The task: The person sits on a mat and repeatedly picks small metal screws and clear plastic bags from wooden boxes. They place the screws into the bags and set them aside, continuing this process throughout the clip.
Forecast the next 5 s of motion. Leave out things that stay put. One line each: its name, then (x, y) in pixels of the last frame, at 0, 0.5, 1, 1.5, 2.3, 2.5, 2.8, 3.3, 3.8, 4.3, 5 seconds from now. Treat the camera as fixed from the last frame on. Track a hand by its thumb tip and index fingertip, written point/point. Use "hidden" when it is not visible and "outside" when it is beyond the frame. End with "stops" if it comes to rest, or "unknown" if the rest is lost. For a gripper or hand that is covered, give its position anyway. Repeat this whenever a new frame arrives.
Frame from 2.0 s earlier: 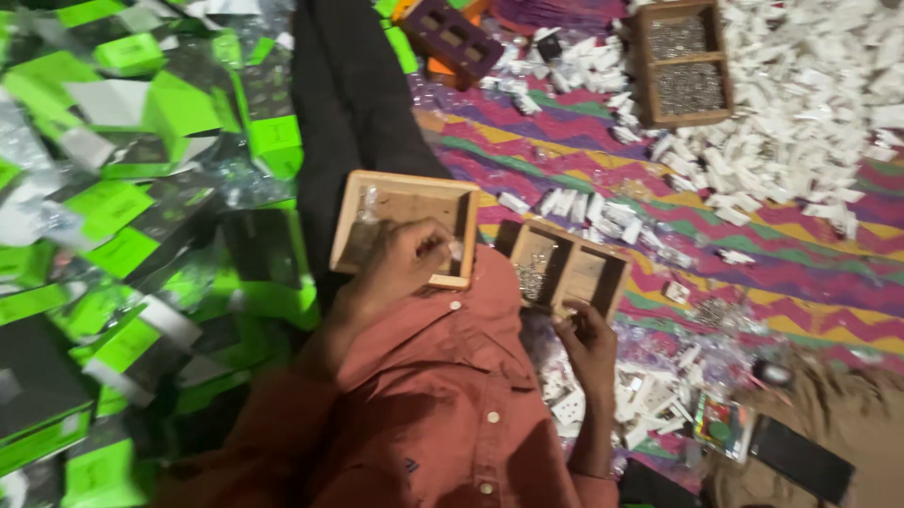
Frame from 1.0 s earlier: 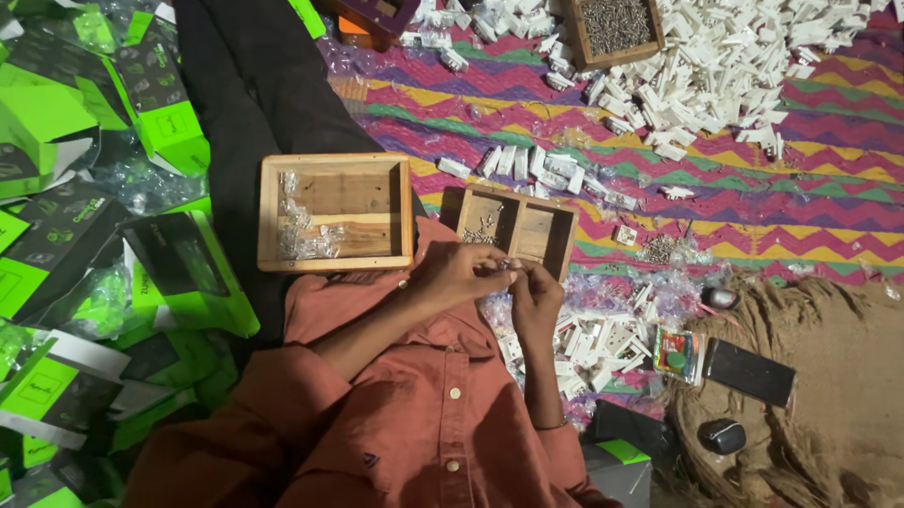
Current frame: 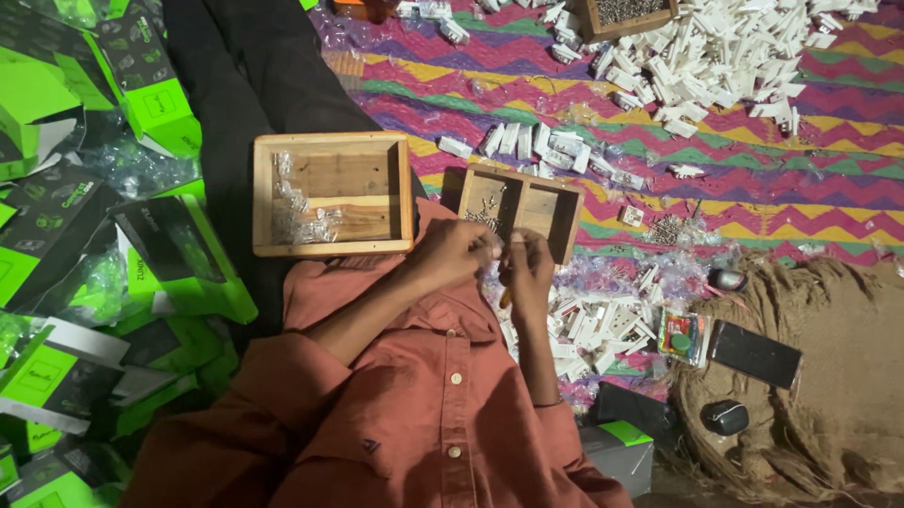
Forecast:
small yellow-handled screwdriver: (507, 289) (504, 251) (497, 261) hidden hidden hidden hidden (521, 290) (526, 275) (520, 267) (511, 256)
small clear plastic screw bag: (499, 247) (487, 237) (492, 241) (489, 233) (485, 219) (484, 219) hidden hidden hidden hidden hidden
left hand: (496, 249)/(490, 249) (489, 230)/(492, 236) (489, 236)/(491, 235) (485, 270)/(496, 263) (483, 232)/(490, 205) (482, 230)/(488, 203) (482, 250)/(495, 217) (497, 223)/(486, 208) (478, 215)/(487, 203) (513, 259)/(527, 242) (339, 208)/(340, 196)
right hand: (514, 244)/(511, 241) (503, 257)/(504, 244) (494, 245)/(491, 244) (508, 225)/(508, 224) (493, 211)/(483, 213) (491, 209)/(481, 211) (610, 191)/(595, 211) (523, 288)/(521, 287) (514, 275)/(521, 271) (508, 257)/(510, 253) (515, 269)/(509, 247)

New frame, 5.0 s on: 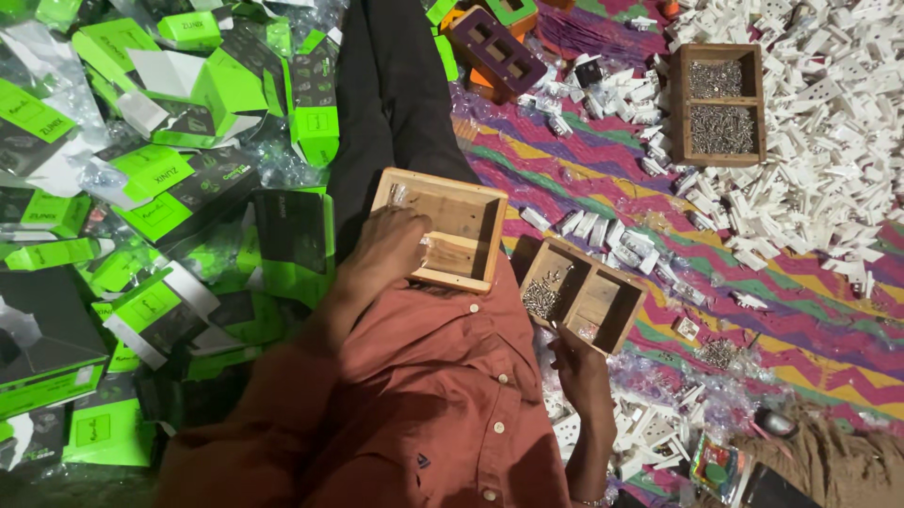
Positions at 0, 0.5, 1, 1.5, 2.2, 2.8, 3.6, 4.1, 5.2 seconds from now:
small clear plastic screw bag: (424, 243) (540, 298) (546, 329) (540, 324) (541, 316) (536, 314) (545, 317) hidden hidden
left hand: (419, 243)/(423, 233) (535, 298)/(529, 292) (541, 326)/(543, 326) (536, 321)/(538, 314) (538, 314)/(540, 320) (534, 312)/(539, 314) (535, 320)/(546, 301) (525, 344)/(542, 320) (546, 396)/(566, 378)
right hand: (558, 347)/(557, 324) (551, 327)/(553, 329) (551, 330)/(551, 330) (546, 331)/(548, 322) (563, 334)/(565, 320) (539, 332)/(531, 334) (556, 325)/(563, 313) (644, 308)/(626, 320) (563, 360)/(565, 353)

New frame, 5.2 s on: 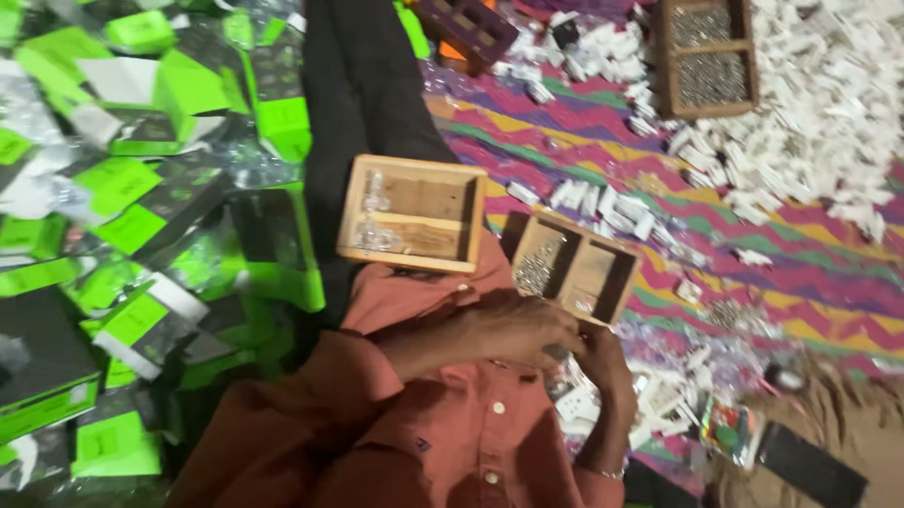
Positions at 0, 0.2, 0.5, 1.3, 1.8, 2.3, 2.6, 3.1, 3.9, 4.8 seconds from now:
small yellow-handled screwdriver: hidden (568, 323) (561, 319) (533, 296) (549, 304) (540, 301) (544, 297) (544, 303) (539, 301) hidden
small clear plastic screw bag: hidden hidden (385, 233) (527, 294) (542, 299) (534, 295) (536, 289) (529, 301) (530, 287) hidden
left hand: (546, 372)/(566, 353) (473, 268)/(474, 260) (397, 240)/(392, 236) (527, 290)/(530, 287) (538, 302)/(538, 290) (532, 294)/(538, 289) (533, 288)/(531, 291) (527, 309)/(527, 309) (529, 281)/(528, 285) (533, 323)/(542, 308)
right hand: (566, 334)/(568, 327) (563, 329)/(568, 324) (556, 326)/(561, 325) (526, 298)/(527, 291) (551, 300)/(549, 298) (538, 298)/(535, 300) (541, 297)/(537, 295) (557, 300)/(556, 295) (543, 306)/(540, 302) (551, 287)/(552, 273)

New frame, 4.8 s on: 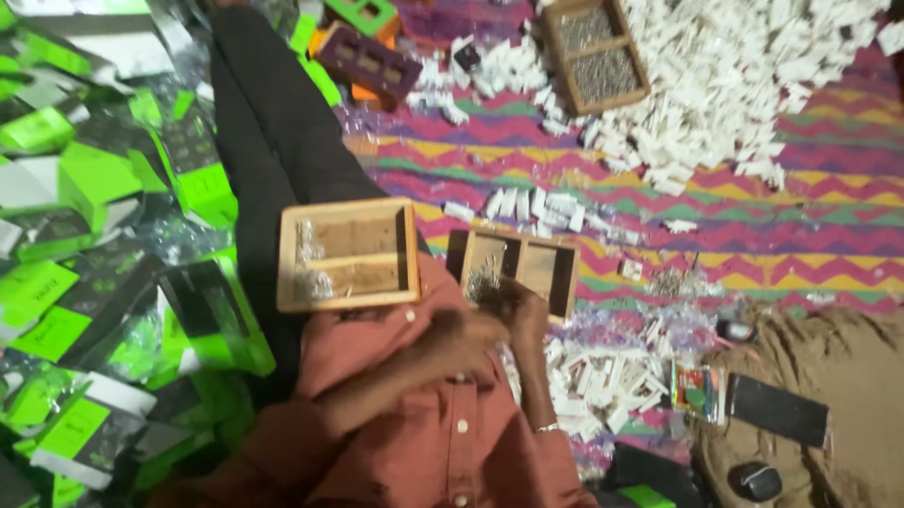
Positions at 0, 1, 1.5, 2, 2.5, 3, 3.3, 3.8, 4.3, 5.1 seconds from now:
small yellow-handled screwdriver: hidden hidden hidden (533, 333) (553, 327) (539, 319) (538, 312) (523, 310) (512, 304) (500, 297)
small clear plastic screw bag: hidden hidden hidden hidden hidden (336, 261) (353, 255) (511, 300) (502, 296) (491, 285)
left hand: (495, 333)/(500, 317) (482, 287)/(485, 272) (530, 268)/(524, 255) (504, 282)/(507, 280) (473, 328)/(477, 300) (337, 255)/(331, 260) (363, 254)/(358, 255) (513, 300)/(508, 290) (499, 297)/(495, 301) (501, 275)/(503, 278)
right hand: (508, 294)/(506, 280) (519, 255)/(516, 260) (546, 305)/(548, 309) (525, 353)/(530, 352) (548, 334)/(549, 326) (532, 327)/(535, 317) (528, 317)/(530, 315) (519, 300)/(515, 300) (509, 304)/(508, 306) (501, 303)/(501, 294)

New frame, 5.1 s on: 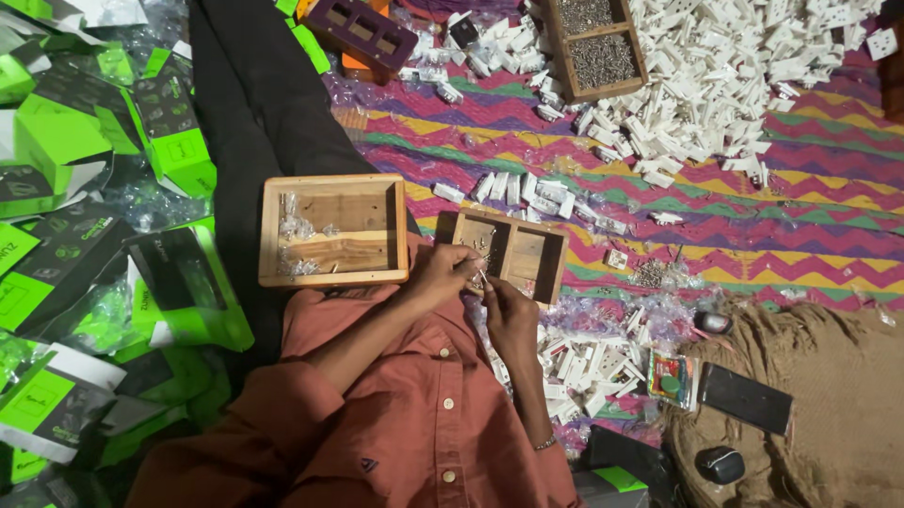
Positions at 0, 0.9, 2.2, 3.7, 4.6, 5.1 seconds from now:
small yellow-handled screwdriver: (486, 281) (479, 275) (499, 323) (525, 334) (527, 340) (528, 344)
left hand: (487, 259)/(489, 262) (480, 277)/(476, 259) (489, 289)/(477, 285) (465, 272)/(463, 270) (457, 273)/(458, 263) (456, 285)/(452, 279)
right hand: (487, 287)/(487, 278) (476, 271)/(479, 271) (503, 279)/(499, 297) (546, 299)/(539, 316) (527, 292)/(517, 301) (551, 303)/(548, 315)

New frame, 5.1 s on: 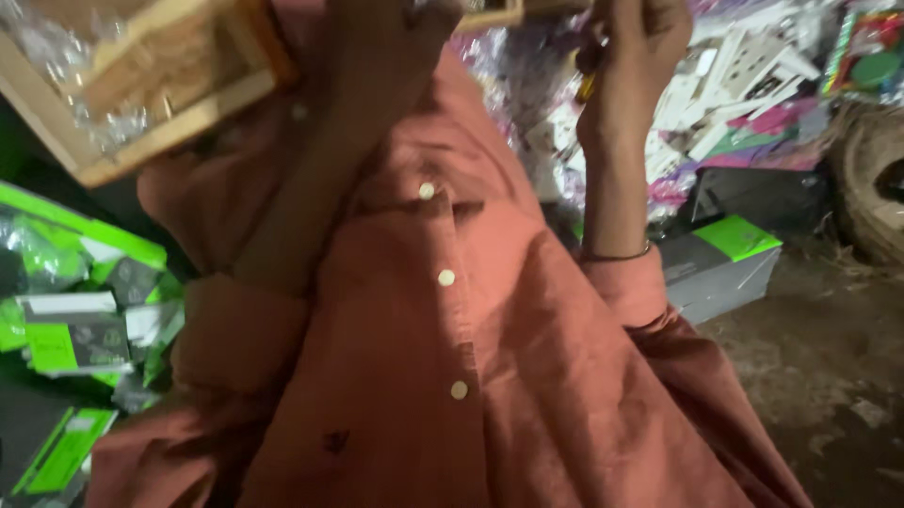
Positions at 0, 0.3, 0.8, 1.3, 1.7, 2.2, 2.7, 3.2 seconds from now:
small yellow-handled screwdriver: (588, 78) (546, 85) hidden hidden hidden (495, 8) hidden hidden
small clear plastic screw bag: hidden hidden hidden hidden hidden outside (422, 1) outside
left hand: (444, 9)/outside (461, 10)/(449, 9) (462, 32)/outside unknown
right hand: outside/(623, 8) (537, 119)/(556, 104) (467, 67)/(479, 41) (517, 109)/(522, 85) (487, 85)/(494, 58) (481, 32)/(488, 20) (449, 13)/(451, 4) (457, 31)/(454, 25)

